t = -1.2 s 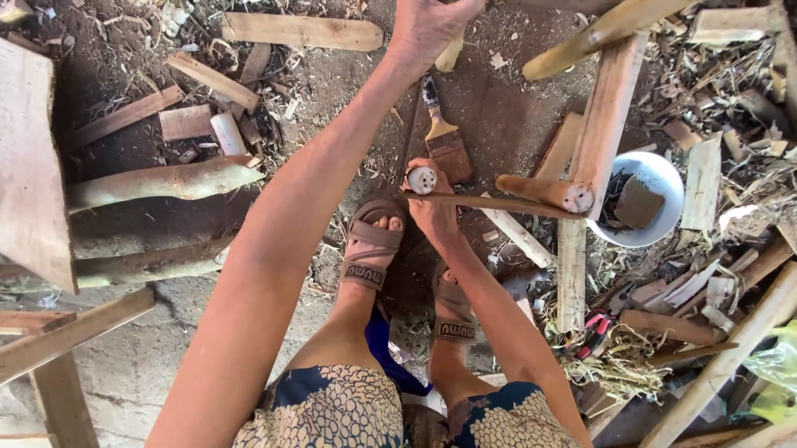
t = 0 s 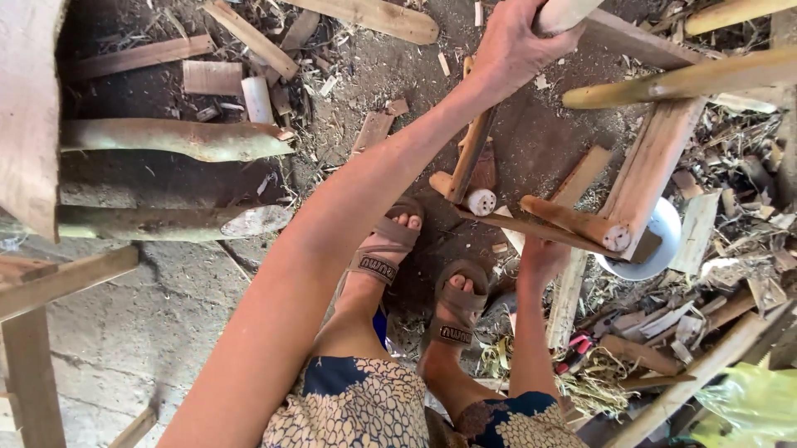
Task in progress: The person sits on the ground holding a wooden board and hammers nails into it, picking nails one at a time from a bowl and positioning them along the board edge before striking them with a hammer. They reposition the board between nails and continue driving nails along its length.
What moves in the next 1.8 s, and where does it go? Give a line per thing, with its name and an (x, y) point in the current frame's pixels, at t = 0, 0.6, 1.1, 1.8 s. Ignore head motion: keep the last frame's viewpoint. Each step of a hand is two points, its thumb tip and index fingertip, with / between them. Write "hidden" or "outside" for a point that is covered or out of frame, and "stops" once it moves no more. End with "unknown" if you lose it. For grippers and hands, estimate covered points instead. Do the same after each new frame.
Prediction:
thin dark wooden slat: (479, 118) (480, 114) (489, 98) (487, 100)
left hand: (579, 28)/outside (568, 52)/outside (527, 78)/(497, 4) (569, 51)/(541, 6)
right hand: (530, 220)/(545, 223) (458, 209)/(482, 172) (462, 212)/(482, 169) (459, 215)/(488, 173)

